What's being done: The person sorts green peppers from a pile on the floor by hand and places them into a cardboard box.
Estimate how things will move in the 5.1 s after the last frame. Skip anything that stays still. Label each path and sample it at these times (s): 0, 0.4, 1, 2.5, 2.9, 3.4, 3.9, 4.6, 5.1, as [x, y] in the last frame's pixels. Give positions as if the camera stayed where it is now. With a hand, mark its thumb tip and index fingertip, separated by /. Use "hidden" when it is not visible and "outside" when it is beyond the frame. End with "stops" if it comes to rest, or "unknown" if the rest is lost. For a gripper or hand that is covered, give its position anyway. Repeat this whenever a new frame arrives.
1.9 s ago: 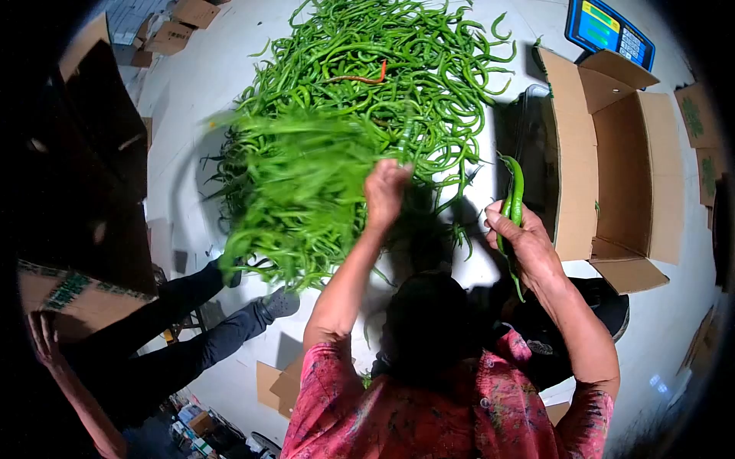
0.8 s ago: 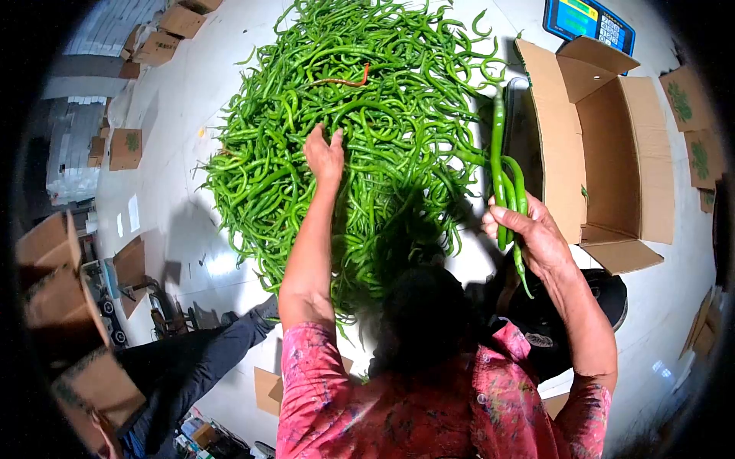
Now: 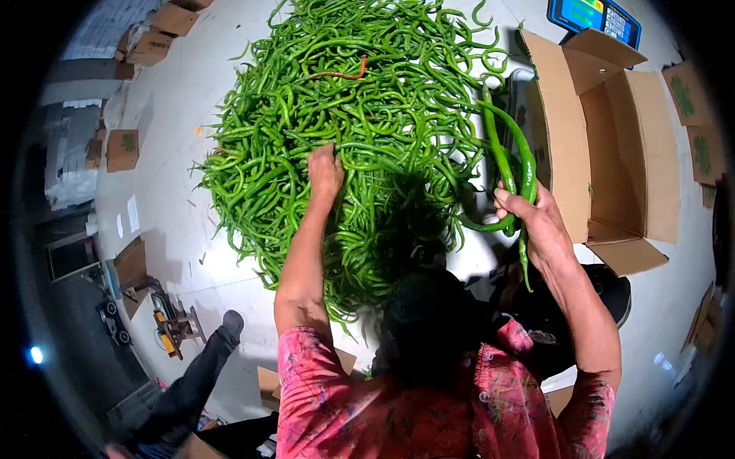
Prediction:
bunch of green peppers: [513, 172] [506, 184] [526, 172] [501, 180] [487, 193] [488, 189] [668, 173] [591, 381] hidden
curved green pepper: [517, 132] [507, 147] hidden hidden hidden hidden hidden hidden hidden
long green pepper: [356, 148] [368, 144] [510, 145] hidden hidden hidden hidden hidden hidden
long green pepper: hidden hidden hidden [272, 176] [305, 208] [472, 157] hidden hidden hidden
left hand: [337, 154]/[332, 142] [373, 177]/[364, 172] [431, 148]/[419, 139] [268, 191]/[258, 179] [320, 212]/[313, 213] [464, 238]/[463, 215] [359, 236]/[361, 229] [363, 287]/[363, 282] [353, 309]/[355, 305]
right hand: [498, 194]/[498, 183] [487, 202]/[487, 187] [514, 200]/[508, 162] [489, 207]/[489, 174] [474, 203]/[474, 178] [469, 216]/[468, 172] [671, 200]/[654, 151] outside/[453, 442] outside

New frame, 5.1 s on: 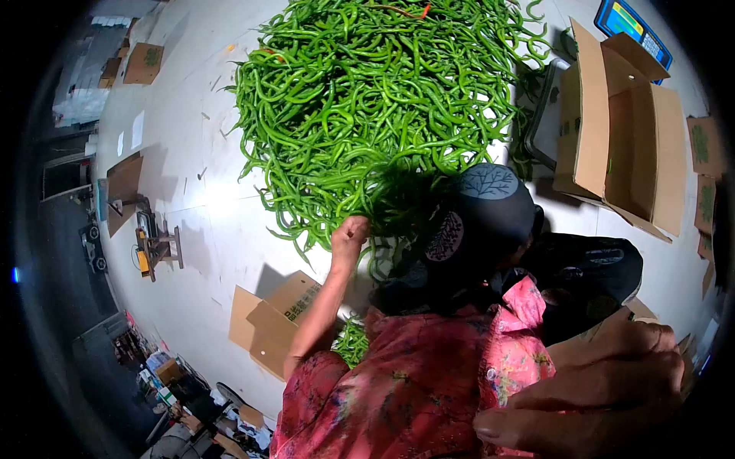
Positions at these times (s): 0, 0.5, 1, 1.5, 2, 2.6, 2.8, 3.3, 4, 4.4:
bunch of green peppers: hidden hidden hidden [281, 188] [371, 159] [391, 158] [387, 160] [359, 155] [401, 147] [334, 116]
long curved green pepper: hidden hidden hidden hidden [409, 181] [422, 152] [410, 154] [435, 174] [552, 157] [553, 142]
left hand: [365, 225]/[367, 222] [333, 206]/[327, 192] [331, 192]/[331, 182] [277, 186]/[282, 173] [352, 204]/[345, 169] [365, 186]/[371, 169] [366, 178]/[380, 170] [358, 181]/[361, 166] [403, 158]/[395, 142] [346, 129]/[349, 114]
right hand: [499, 384]/[475, 358] [508, 267]/[498, 226] [402, 279]/[383, 261] [377, 258]/[361, 236] [358, 196]/[354, 186] [387, 186]/[378, 169] [378, 198]/[370, 176] [411, 173]/[403, 171] [557, 132]/[543, 114] [539, 128]/[530, 114]

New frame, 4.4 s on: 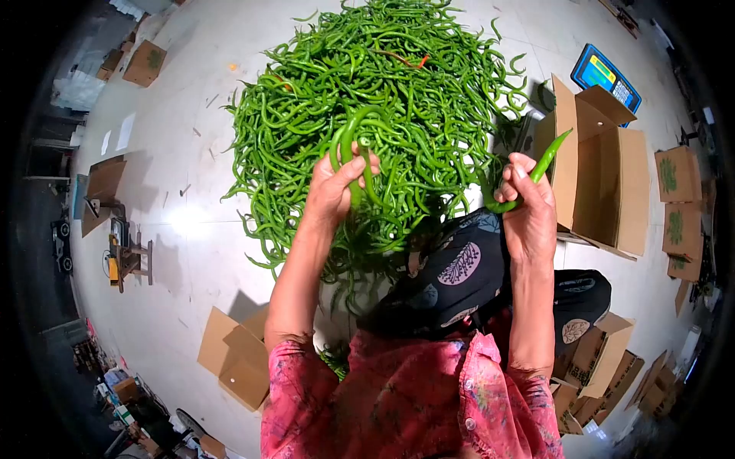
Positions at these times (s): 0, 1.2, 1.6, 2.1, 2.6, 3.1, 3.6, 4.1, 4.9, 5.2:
bunch of green peppers: [350, 147] [306, 218] [384, 197] [397, 202] [404, 217] [391, 232] [389, 214] [385, 216] [408, 181] [412, 195]
long curved green pepper: [531, 178] [428, 198] [411, 189] [428, 187] hidden hidden hidden hidden hidden hidden
handful of green peppers: hidden hidden hidden hidden hidden hidden [268, 202] [264, 228] hidden hidden
left hand: [360, 160]/[362, 148] [324, 242]/[330, 222] [394, 236]/[393, 202] [373, 216]/[373, 196] [381, 248]/[383, 228] [266, 221]/[252, 218] [281, 216]/[264, 218] [265, 227]/[265, 207] [387, 219]/[390, 171] [392, 217]/[391, 180]
right hand: [520, 167]/[513, 157] [402, 223]/[398, 217] [389, 212]/[386, 203] [414, 195]/[405, 190] [404, 207]/[402, 199] [384, 220]/[384, 214] [378, 217]/[378, 212] [374, 218]/[370, 211] [386, 204]/[385, 188] [408, 192]/[400, 179]

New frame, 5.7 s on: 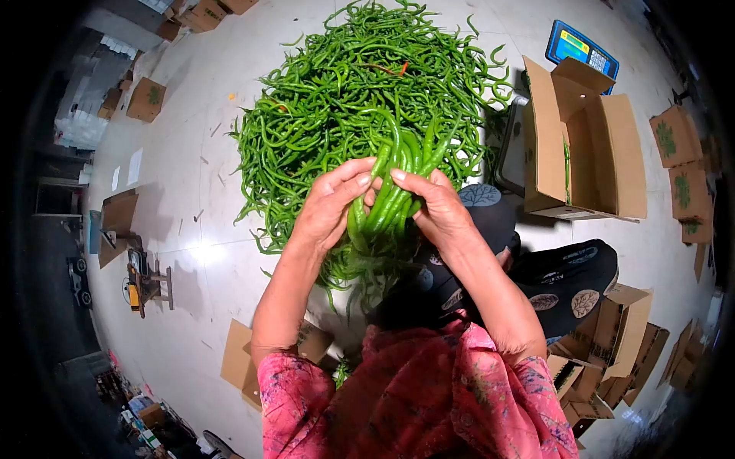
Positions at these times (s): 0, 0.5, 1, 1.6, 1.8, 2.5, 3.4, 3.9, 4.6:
bunch of green peppers: [394, 186] [412, 180] [409, 181] [414, 184] [426, 180] [428, 175] [505, 155] [555, 147] [545, 115]
thin green pepper: hidden hidden hidden hidden hidden hidden [413, 131] [426, 106] [471, 88]
left hand: [368, 177]/[378, 165] [390, 176]/[396, 139] [401, 144]/[418, 100] [407, 179]/[398, 150] [412, 191]/[401, 150] [396, 175]/[395, 146] [410, 153]/[417, 144] [426, 105]/[435, 95] [473, 82]/[476, 84]
right hand: [397, 173]/[387, 166] [405, 172]/[402, 153] [411, 171]/[399, 152] [414, 175]/[404, 160] [422, 170]/[412, 156] [417, 185]/[409, 156] [501, 151]/[486, 120] [550, 140]/[535, 113] [543, 125]/[526, 107]

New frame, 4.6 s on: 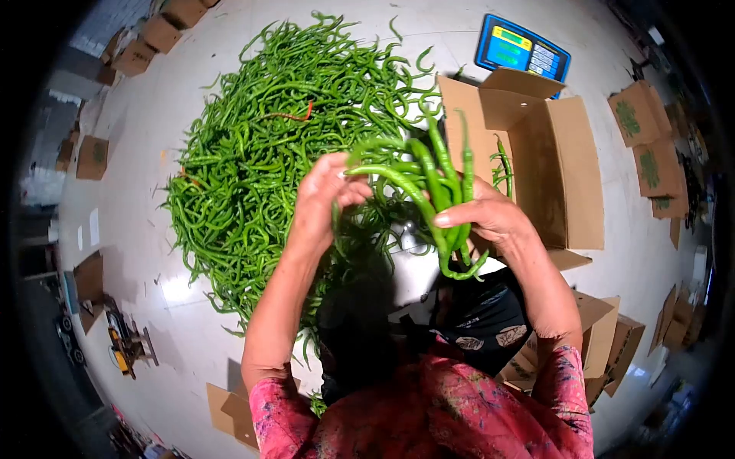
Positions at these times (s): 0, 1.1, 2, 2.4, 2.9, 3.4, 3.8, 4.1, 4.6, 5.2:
thin green pepper: [347, 172] [253, 359] hidden hidden hidden hidden hidden hidden hidden hidden
bunch of green peppers: hidden hidden hidden hidden [276, 298] [228, 301] [224, 264] [237, 243] [275, 229] [299, 179]
curled green pepper: hidden hidden hidden hidden hidden hidden hidden hidden [311, 273] [451, 194]
left hand: [346, 167]/[355, 161] [259, 365]/[258, 362] [285, 362]/[266, 357] [285, 312]/[273, 291] [293, 306]/[285, 290] [217, 306]/[209, 282] [208, 257]/[214, 243] [215, 232]/[229, 218] [248, 203]/[263, 185] [287, 175]/[299, 159]
right hand: [438, 220]/[422, 182] [456, 207]/[458, 177] [400, 317]/[397, 304] [396, 321]/[394, 309] [393, 317]/[392, 305] [388, 312]/[387, 300] [376, 286]/[375, 278] [334, 287]/[332, 271] [348, 296]/[353, 285] [491, 242]/[458, 234]

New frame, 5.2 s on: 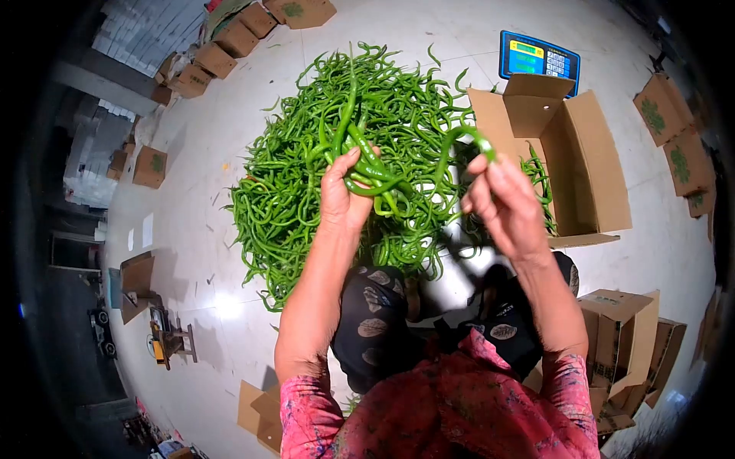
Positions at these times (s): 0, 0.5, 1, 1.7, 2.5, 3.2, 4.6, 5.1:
bunch of green peppers: [361, 155] [433, 165] [444, 171] [475, 169] [477, 182] [494, 173] [486, 180] [485, 157]
curled green pepper: hidden [385, 154] [394, 155] [466, 156] [407, 131] hidden hidden hidden
left hand: [352, 150]/[361, 142] [425, 178]/[424, 144] [440, 178]/[436, 166] [473, 195]/[460, 155] [401, 122]/[406, 112] [424, 236]/[420, 203] [442, 157]/[444, 151] [492, 172]/[482, 155]
right hand: [496, 167]/[473, 167] [448, 179]/[442, 171] [457, 191]/[449, 174] [471, 182]/[467, 157] [467, 197]/[458, 170] [501, 182]/[482, 149] [492, 187]/[480, 165] [468, 202]/[481, 160]

